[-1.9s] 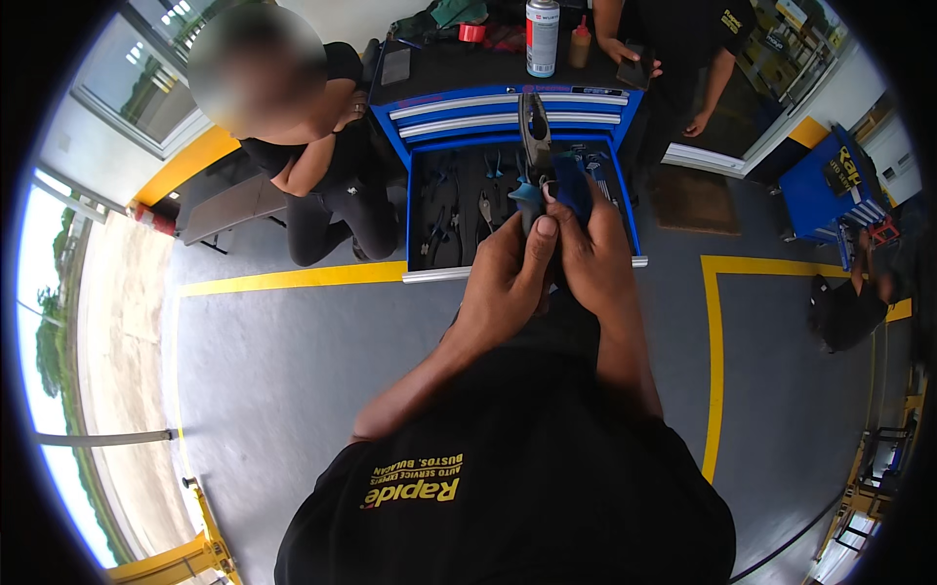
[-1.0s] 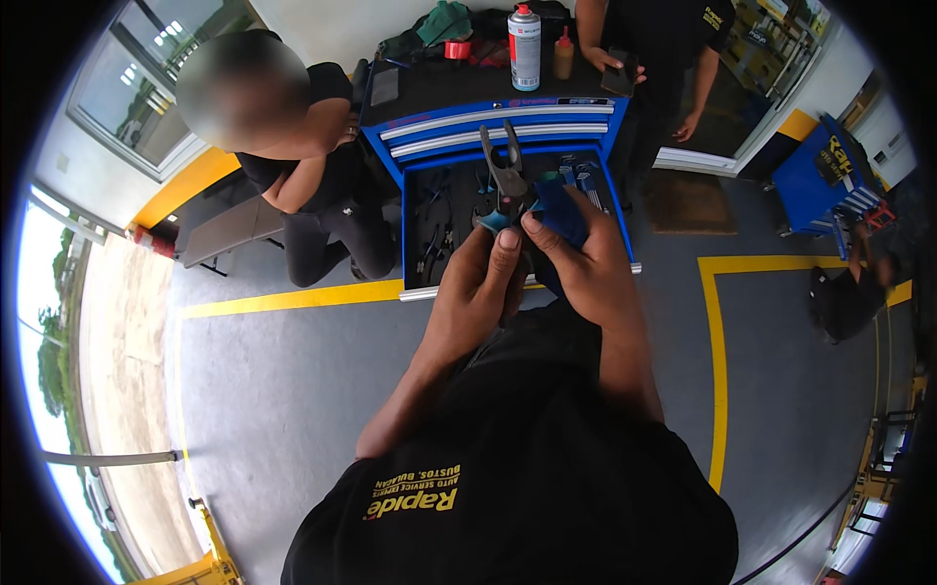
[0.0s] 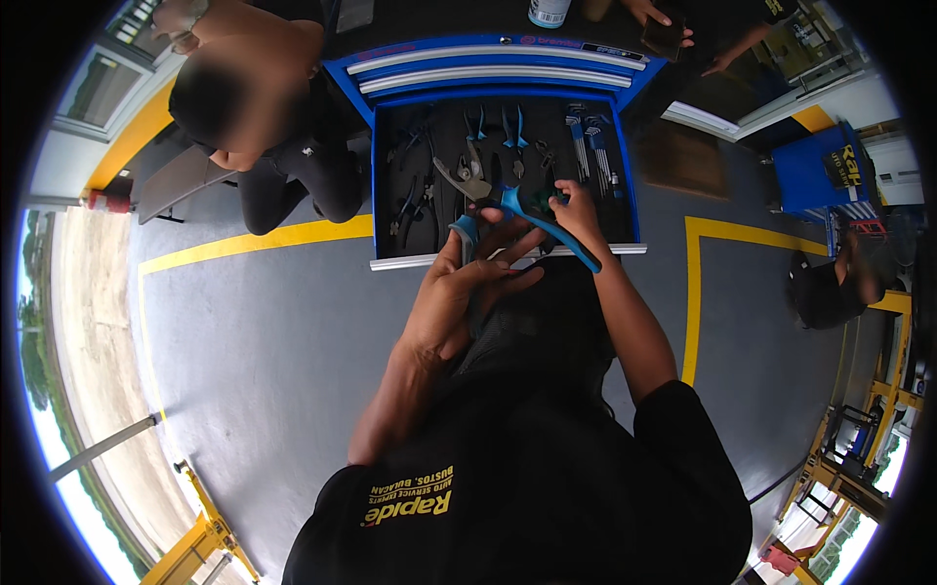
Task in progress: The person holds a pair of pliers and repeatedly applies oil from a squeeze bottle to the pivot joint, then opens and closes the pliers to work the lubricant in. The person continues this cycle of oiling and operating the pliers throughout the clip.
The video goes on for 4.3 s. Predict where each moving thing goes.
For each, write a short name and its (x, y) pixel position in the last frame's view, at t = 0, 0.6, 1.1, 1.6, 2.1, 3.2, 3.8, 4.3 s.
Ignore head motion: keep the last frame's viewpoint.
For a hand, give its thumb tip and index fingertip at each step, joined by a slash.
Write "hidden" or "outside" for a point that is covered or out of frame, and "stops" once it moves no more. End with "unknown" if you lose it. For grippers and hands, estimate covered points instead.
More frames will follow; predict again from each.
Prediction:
blue-handled combination pliers: (488, 205) (497, 217) (501, 214) (573, 323) (611, 371) (608, 368) (606, 363) hidden
oil squeeze bottle with red nozzle: (596, 6) outside (614, 8) (730, 373) outside outside hidden hidden
blue and green rag: (553, 212) (533, 220) stops
left hand: (502, 268)/(499, 211) (498, 281)/(507, 230) (507, 277)/(512, 227) (564, 388)/(576, 333) (591, 441)/(610, 371) (590, 439)/(606, 364) (587, 435)/(599, 356) unknown
right hand: (553, 193)/(558, 184) (605, 13)/(588, 3) (632, 10)/(609, 8) (729, 223)/(696, 173) (770, 304)/(755, 243) (768, 309)/(772, 263) (758, 323)/(776, 270) (763, 322)/(783, 272)

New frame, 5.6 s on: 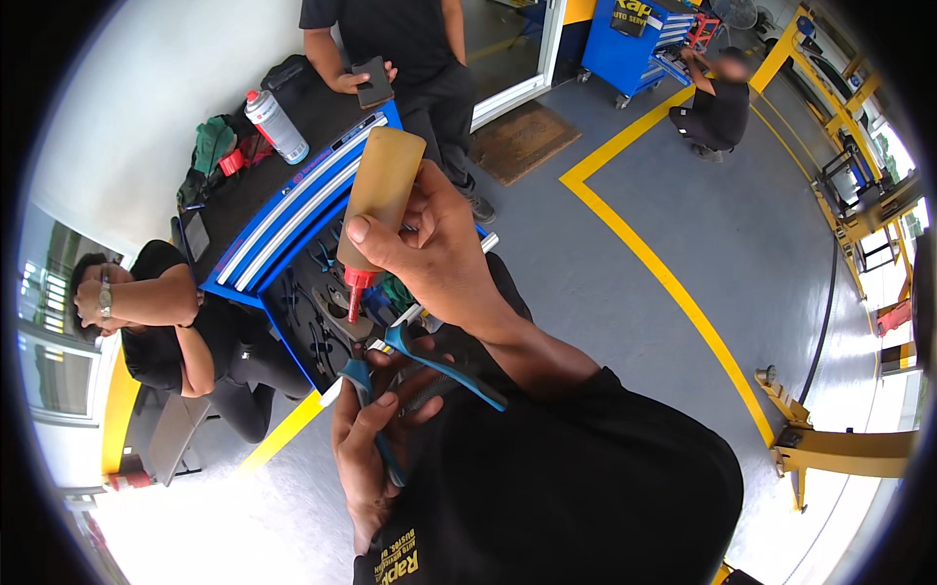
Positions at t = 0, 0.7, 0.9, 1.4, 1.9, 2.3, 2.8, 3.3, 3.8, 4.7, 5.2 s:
blue-handled combination pliers: (370, 348) (369, 338) (370, 337) (381, 325) (376, 326) (372, 329) stops
oil squeeze bottle with red nozzle: (378, 205) (381, 194) (381, 194) (395, 178) (386, 187) stops
left hand: (392, 398)/(385, 351) (388, 390)/(382, 343) (388, 389)/(383, 342) (397, 377)/(396, 331) (396, 377)/(394, 335) (394, 380)/(393, 338) (396, 379)/(394, 337) (394, 381)/(391, 338) (392, 388)/(385, 340) unknown
right hand: (351, 228)/(368, 178) (353, 215)/(372, 170) (353, 214)/(371, 169) (377, 192)/(386, 159) (370, 200)/(385, 159) (365, 204)/(380, 161) (361, 212)/(381, 162) (368, 199)/(381, 156) (359, 202)/(373, 172) stops

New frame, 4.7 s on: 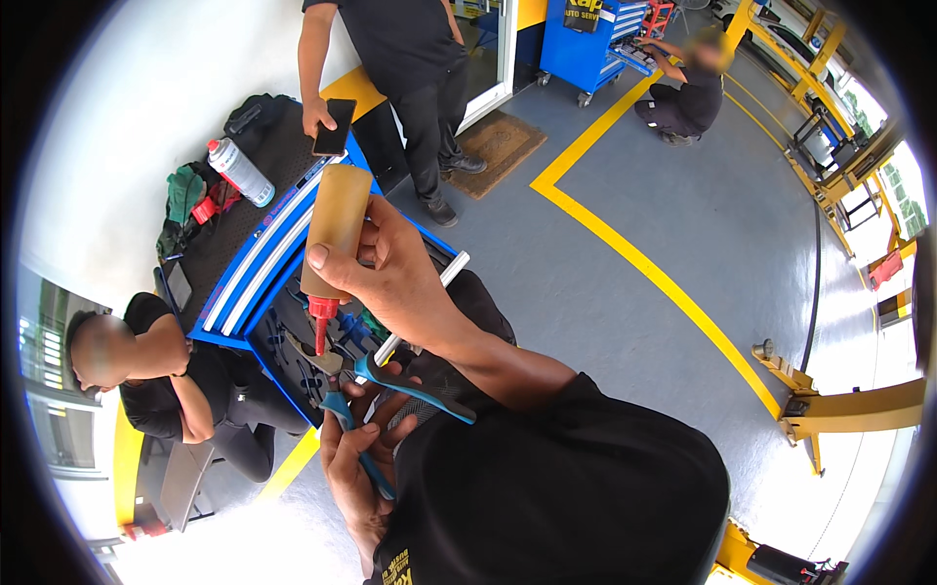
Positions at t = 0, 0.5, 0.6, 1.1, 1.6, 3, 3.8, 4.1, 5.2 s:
blue-handled combination pliers: (343, 378) (343, 377) (343, 375) (344, 373) (342, 373) (329, 361) (304, 381) (300, 358) (306, 345)
oil squeeze bottle with red nozzle: (335, 237) (332, 237) (332, 235) (327, 246) (319, 255) (337, 244) (291, 137) (302, 129) (289, 145)
right hand: (316, 254)/(327, 219) (313, 256)/(327, 216) (314, 255)/(328, 214) (327, 244)/(331, 221) (314, 258)/(322, 217) (346, 217)/(340, 230) (293, 133)/(283, 141) (307, 128)/(293, 136) (330, 358)/(336, 347)

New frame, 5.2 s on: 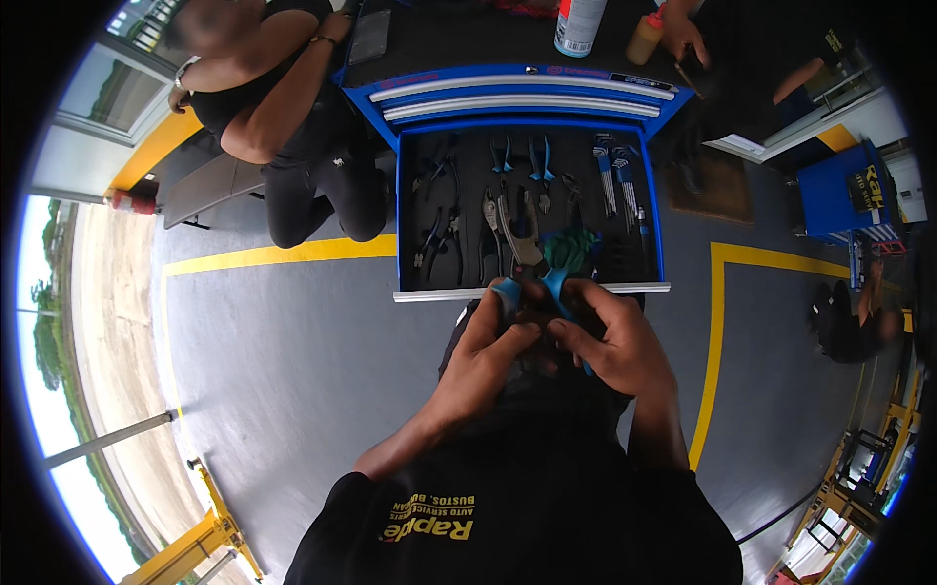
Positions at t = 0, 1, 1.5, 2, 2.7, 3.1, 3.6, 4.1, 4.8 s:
blue-handled combination pliers: (530, 272) (536, 326) (553, 347) (557, 358) (565, 392) (564, 386) (558, 401) (556, 414) (580, 400)
left hand: (527, 327)/(534, 293) (514, 346)/(533, 356) (526, 362)/(533, 367) (523, 363)/(531, 371) (511, 392)/(511, 408) (515, 389)/(515, 406) (511, 407)/(507, 411) (509, 424)/(499, 426) (555, 427)/(550, 432)
right hand: (554, 325)/(553, 299) (545, 393)/(562, 363) (561, 414)/(581, 389) (565, 427)/(585, 404) (598, 438)/(602, 418) (594, 441)/(600, 417) (592, 452)/(597, 427) (590, 461)/(598, 438) (591, 447)/(603, 436)

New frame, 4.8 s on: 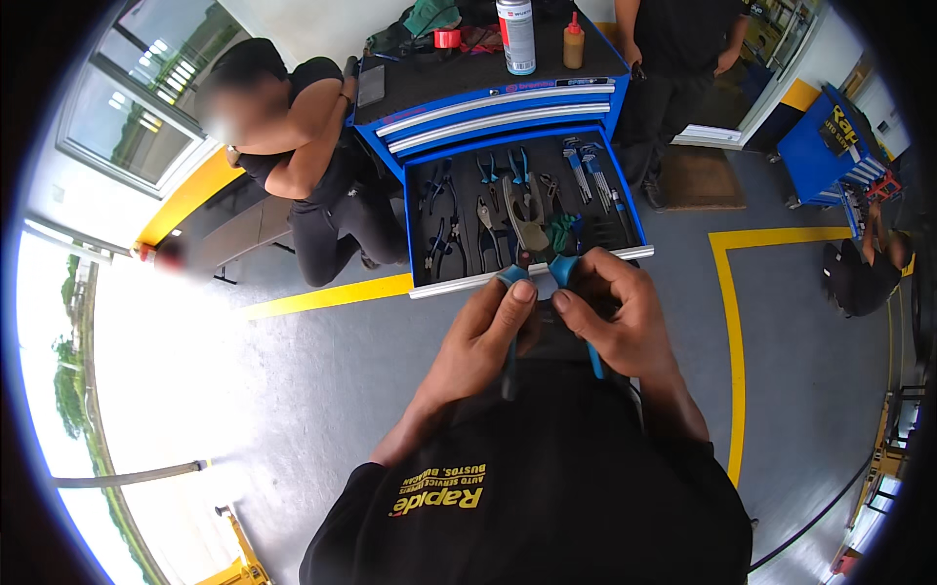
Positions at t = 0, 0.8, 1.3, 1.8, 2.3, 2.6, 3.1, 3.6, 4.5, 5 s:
blue-handled combination pliers: (537, 259) (542, 274) (549, 271) (549, 267) (550, 275) (553, 285) (556, 289) (553, 292) (557, 278) (555, 275)
left hand: (519, 279)/(528, 312) (511, 293)/(523, 315) (522, 294)/(523, 324) (525, 296)/(525, 327) (530, 295)/(533, 296) (536, 309)/(532, 304) (537, 315)/(536, 310) (520, 306)/(529, 318) (519, 284)/(533, 301) (506, 273)/(516, 281)
right hand: (558, 299)/(571, 298) (576, 311)/(589, 306) (586, 296)/(593, 295) (585, 286)/(589, 269) (570, 294)/(570, 282) (573, 302)/(577, 292) (576, 310)/(584, 296) (578, 312)/(582, 290) (579, 295)/(587, 277) (576, 296)/(588, 278)

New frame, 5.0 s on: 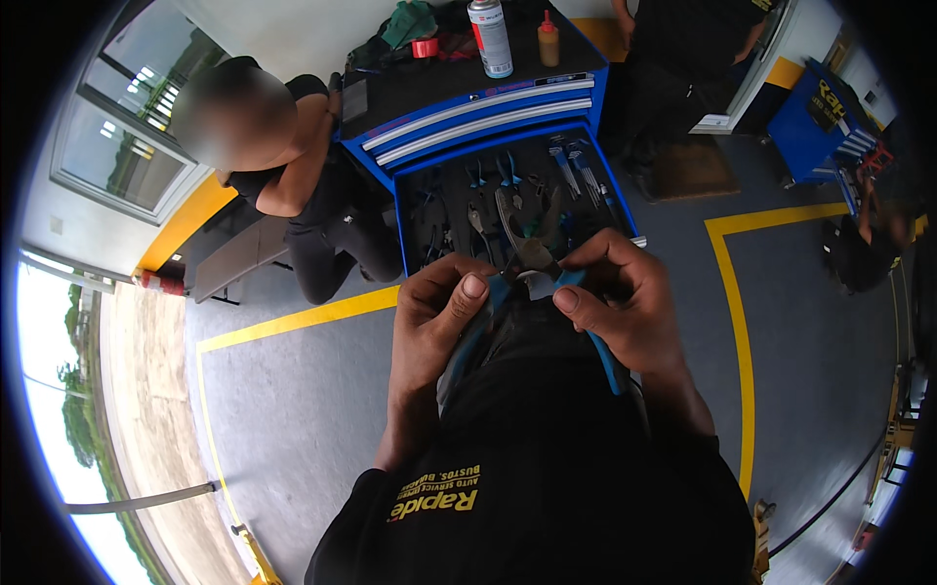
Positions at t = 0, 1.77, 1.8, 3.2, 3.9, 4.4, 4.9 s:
blue-handled combination pliers: (534, 273) (516, 272) (520, 269) (506, 267) (514, 259) (538, 254) (549, 252)
left hand: (484, 275)/(497, 283) (499, 299)/(481, 274) (500, 300)/(482, 273) (481, 284)/(459, 264) (433, 264)/(453, 253) (459, 257)/(469, 244) (524, 284)/(519, 258)
right hand: (557, 294)/(569, 274) (533, 287)/(540, 269) (535, 289)/(542, 268) (528, 298)/(534, 266) (543, 300)/(552, 263) (563, 282)/(575, 257) (558, 272)/(571, 245)

